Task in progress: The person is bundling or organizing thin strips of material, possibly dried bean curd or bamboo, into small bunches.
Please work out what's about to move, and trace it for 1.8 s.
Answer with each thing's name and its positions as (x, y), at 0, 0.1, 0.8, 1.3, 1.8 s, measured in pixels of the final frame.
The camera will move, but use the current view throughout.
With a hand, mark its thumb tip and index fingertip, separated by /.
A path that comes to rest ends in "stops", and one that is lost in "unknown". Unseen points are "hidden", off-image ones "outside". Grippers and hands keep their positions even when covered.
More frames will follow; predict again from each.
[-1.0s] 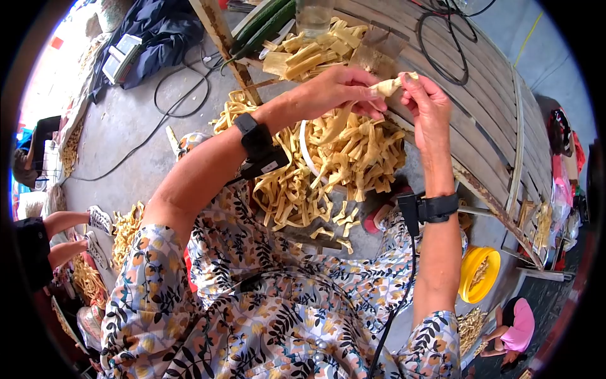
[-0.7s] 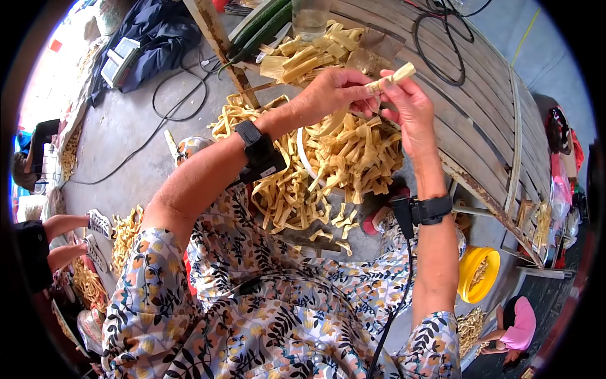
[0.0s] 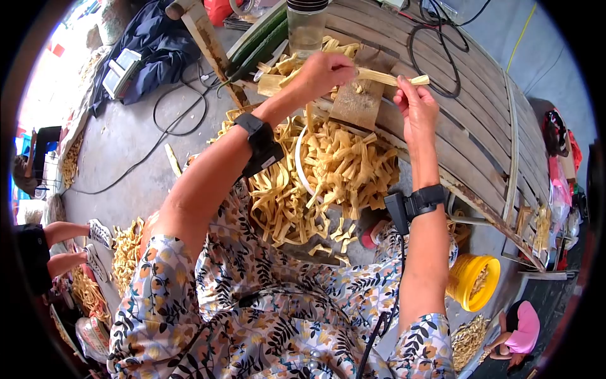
long dried bean curd strip: (333, 76) (332, 71) (331, 66) (333, 77) (373, 121)
short knotted bean curd piece: (405, 81) (401, 79) (397, 72) (412, 102) (383, 148)
left hand: (354, 74)/(352, 76) (352, 66)/(349, 67) (351, 60)/(346, 58) (344, 71)/(344, 78) (372, 122)/(383, 119)
right hand: (401, 78)/(401, 79) (399, 75)/(398, 77) (394, 70)/(392, 74) (416, 96)/(409, 99) (407, 115)/(403, 114)

